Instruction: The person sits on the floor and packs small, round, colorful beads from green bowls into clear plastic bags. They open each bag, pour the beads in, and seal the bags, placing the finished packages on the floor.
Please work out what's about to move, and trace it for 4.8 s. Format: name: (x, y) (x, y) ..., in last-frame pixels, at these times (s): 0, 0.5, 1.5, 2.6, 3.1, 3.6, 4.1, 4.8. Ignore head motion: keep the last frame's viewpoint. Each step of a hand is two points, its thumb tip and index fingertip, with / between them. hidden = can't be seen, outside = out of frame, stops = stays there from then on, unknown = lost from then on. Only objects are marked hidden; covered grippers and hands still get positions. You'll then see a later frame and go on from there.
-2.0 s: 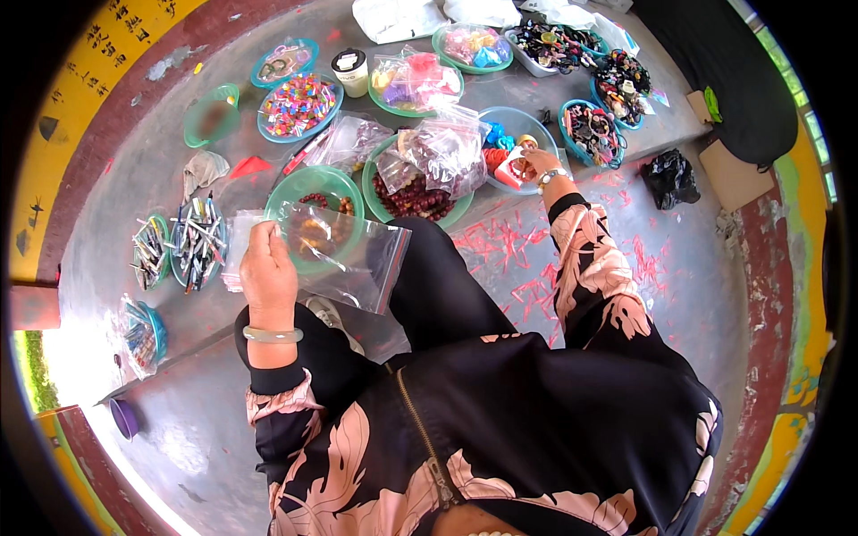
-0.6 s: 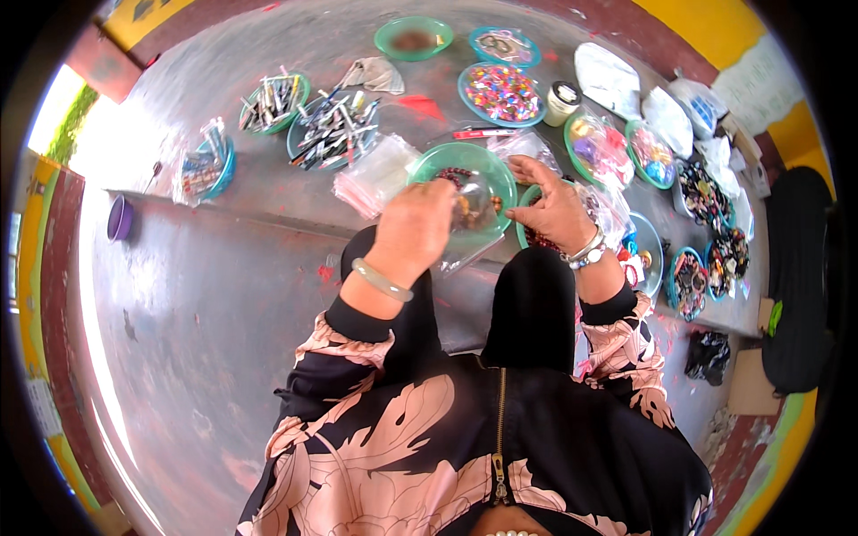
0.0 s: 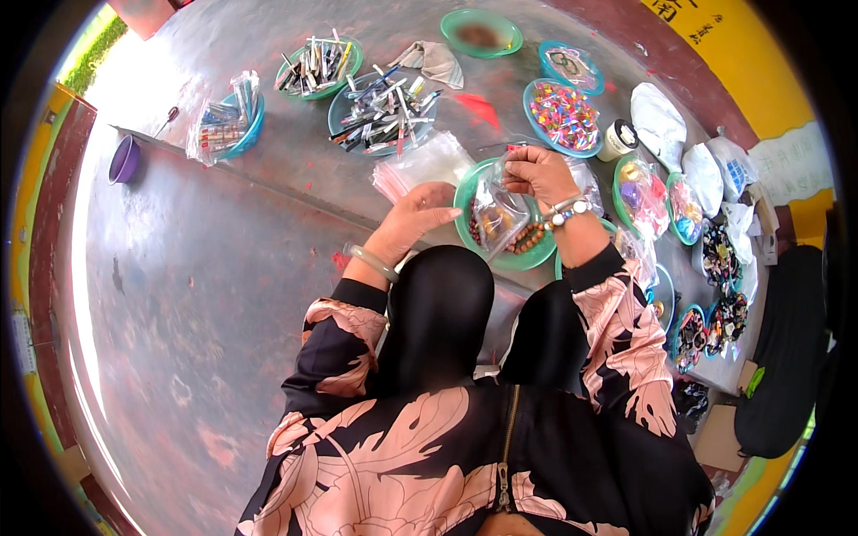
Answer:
clear zip bag with red seal line: (497, 214) (441, 180) (429, 174) (415, 176) (430, 165) stops
left hand: (455, 210)/(457, 189) (455, 217)/(448, 180) (397, 170)/(388, 174) (413, 203)/(406, 174) (409, 193)/(405, 164) (463, 152)/(449, 152) (567, 165)/(553, 165) (564, 160)/(550, 161)
right hand: (511, 163)/(508, 161) (468, 153)/(468, 155) (473, 154)/(476, 150) (421, 189)/(423, 161) (496, 174)/(494, 173) (578, 208)/(587, 205) (585, 207)/(588, 207) (585, 207)/(595, 213)

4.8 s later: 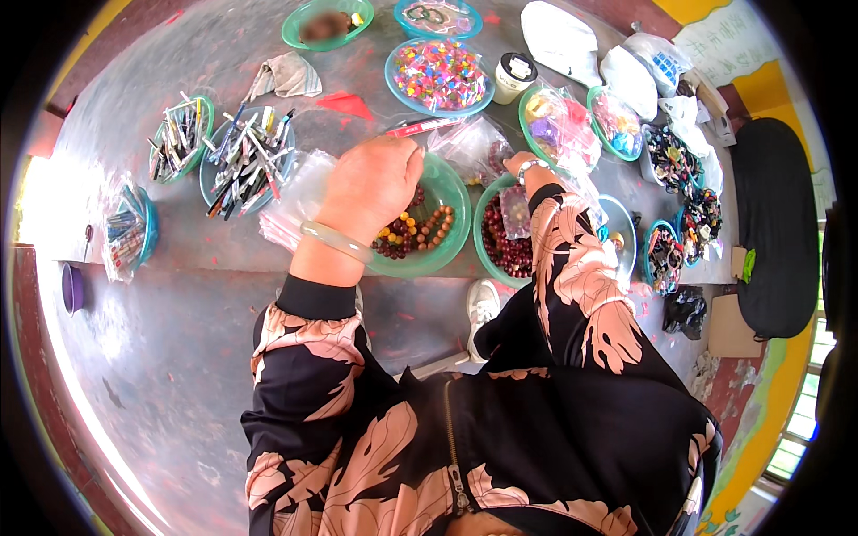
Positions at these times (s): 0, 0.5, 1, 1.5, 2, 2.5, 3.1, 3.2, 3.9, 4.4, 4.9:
clear plastic zip bag: (480, 145) (483, 143) (498, 131) (452, 185) (428, 233) (405, 231) (401, 221) (402, 224) (409, 222) (407, 212) (411, 224)
dark red bead bracelet: (499, 155) (493, 152) (504, 147) (464, 217) (431, 218) (408, 224) (408, 234) hidden hidden hidden hidden
left hand: (418, 152)/(405, 158) (415, 160)/(400, 167) (415, 164)/(404, 166) (449, 181)/(457, 174) (356, 208)/(364, 200) (390, 227)/(389, 223) (394, 217)/(394, 212) (394, 218)/(392, 214) (396, 217)/(397, 206) (396, 208)/(394, 205) (395, 202)/(389, 194)
right hand: (498, 164)/(512, 164) (503, 146)/(506, 141) (530, 132)/(524, 128) (477, 175)/(462, 147) (435, 211)/(428, 196) (415, 220)/(408, 213) (420, 230)/(411, 211) (426, 239)/(418, 216) (429, 221)/(429, 208) (425, 212)/(423, 204) (434, 208)/(429, 203)

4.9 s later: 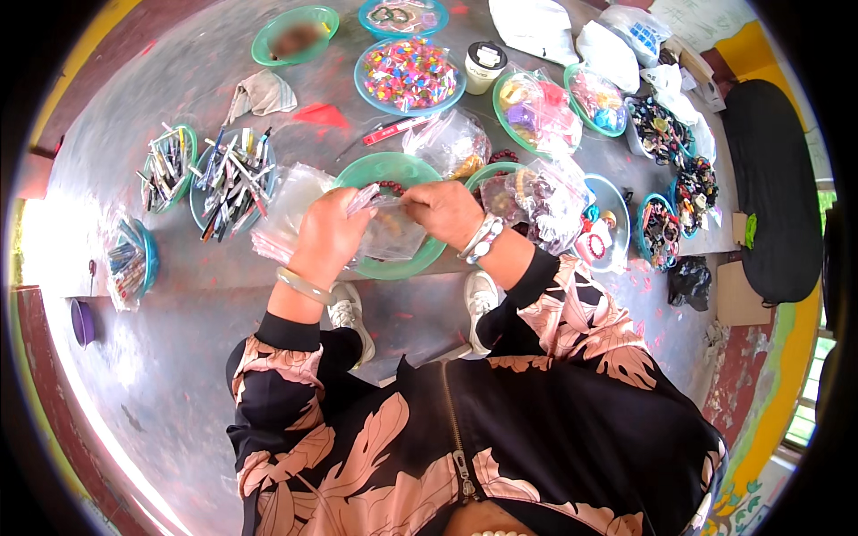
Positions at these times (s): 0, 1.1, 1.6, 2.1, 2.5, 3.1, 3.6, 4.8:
clear plastic zip bag: (389, 228) (334, 228) (364, 249) (364, 241) (374, 242) (309, 265) (354, 283) (229, 274)
left hand: (370, 208)/(364, 201) (325, 184)/(329, 181) (378, 198)/(381, 198) (363, 189)/(366, 190) (372, 196)/(373, 195) (344, 177)/(351, 183) (383, 199)/(391, 203) (276, 230)/(277, 227)
right hand: (410, 208)/(406, 204) (415, 189)/(425, 183) (404, 217)/(411, 202) (418, 210)/(415, 197) (418, 202)/(418, 190) (426, 215)/(431, 207) (407, 197)/(410, 199) (342, 162)/(342, 160)

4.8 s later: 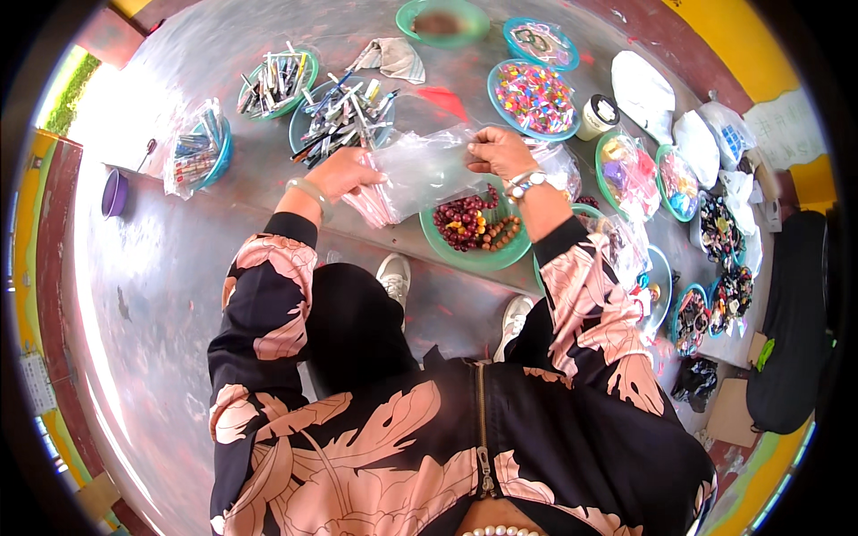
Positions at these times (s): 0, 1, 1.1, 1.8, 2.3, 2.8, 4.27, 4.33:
clear plastic zip bag: (422, 170) (383, 168) (385, 167) (407, 165) stops
clear plastic zip bag: (558, 167) (558, 167) (558, 167) (558, 167) (558, 167) (571, 169) (533, 196) (533, 197)
amber bead bracelet: (560, 197) (560, 197) (560, 197) (560, 197) (560, 197) (572, 169) (538, 196) (537, 197)
left hand: (384, 178)/(384, 177) (365, 189)/(362, 195) (363, 190)/(359, 196) (341, 193)/(336, 199) (402, 131)/(399, 137) (483, 158)/(479, 166) (517, 169)/(519, 175) (520, 170)/(522, 177)
right hand: (469, 147)/(468, 145) (395, 172)/(403, 156) (384, 190)/(399, 161) (500, 157)/(500, 156) (556, 188)/(560, 183) (577, 165)/(579, 168) (545, 172)/(536, 175) (543, 173)/(534, 177)

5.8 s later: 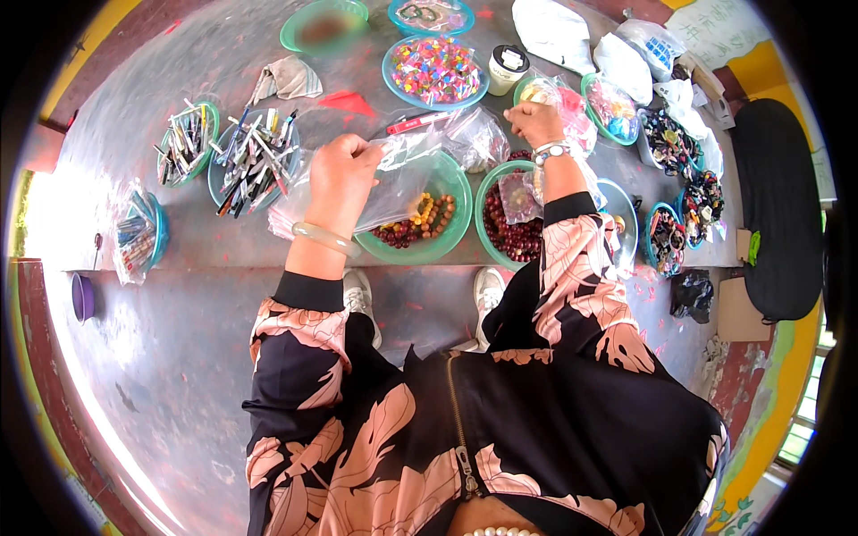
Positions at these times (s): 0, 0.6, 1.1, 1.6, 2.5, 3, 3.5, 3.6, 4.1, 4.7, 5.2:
clear plastic zip bag: (395, 177) (402, 158) (409, 175) (430, 217) (397, 252) (397, 230) (407, 175) (402, 167) (411, 201) (399, 207) (405, 177)
small clear plastic zip bag: (476, 138) (464, 128) (506, 115) (414, 132) (415, 205) (422, 200) (422, 172) (424, 166) (411, 180) (404, 197) (406, 171)
reddish-brown bead bracelet: hidden hidden (500, 134) (442, 156) (410, 227) (406, 233) (402, 238) stops
left hand: (384, 147)/(375, 160) (383, 146)/(370, 135) (393, 148)/(379, 159) (424, 167)/(418, 174) (396, 213)/(381, 225) (398, 176)/(393, 193) (378, 140)/(383, 146) (387, 158)/(390, 152) (402, 176)/(405, 177) (399, 164)/(398, 157) (385, 144)/(379, 147)
right hand: (502, 116)/(505, 121) (484, 146)/(486, 144) (511, 116)/(507, 119) (465, 130)/(434, 128) (427, 206)/(420, 191) (417, 191)/(416, 164) (446, 131)/(445, 134) (458, 119)/(457, 125) (427, 150)/(419, 144) (430, 170)/(414, 168) (426, 161)/(421, 165)

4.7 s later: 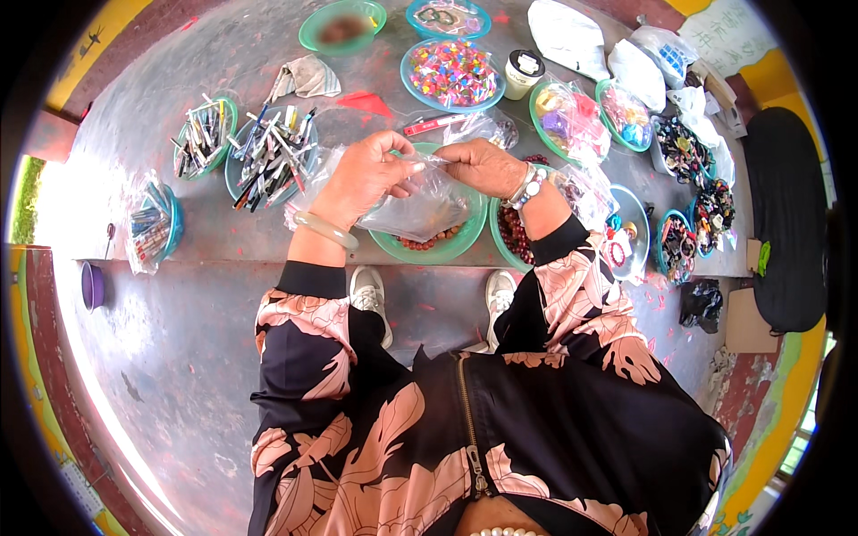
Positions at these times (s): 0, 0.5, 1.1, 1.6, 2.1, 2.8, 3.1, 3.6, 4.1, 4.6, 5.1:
clear plastic zip bag: (416, 205) (422, 176) (423, 152) (437, 150) (390, 171) (364, 150) (390, 181) (412, 209) (417, 197) (435, 175) (441, 170)
small clear plastic zip bag: (425, 190) (428, 165) (436, 142) (446, 139) (396, 155) (374, 134) (403, 162) (420, 182) (433, 168) (448, 144) (454, 137)
left hand: (417, 162)/(416, 156) (404, 142)/(397, 146) (394, 127)/(383, 134) (426, 168)/(411, 152) (344, 154)/(348, 150) (320, 152)/(325, 137) (335, 151)/(342, 135) (402, 162)/(398, 158) (400, 183)/(394, 180) (373, 161)/(385, 148) (378, 160)/(384, 129)
right hand: (447, 170)/(431, 167) (443, 161)/(438, 165) (471, 121)/(470, 131) (456, 160)/(453, 157) (446, 121)/(444, 124) (437, 111)/(430, 94) (449, 138)/(433, 125) (438, 161)/(429, 146) (460, 131)/(457, 122) (494, 103)/(492, 93) (498, 98)/(495, 91)

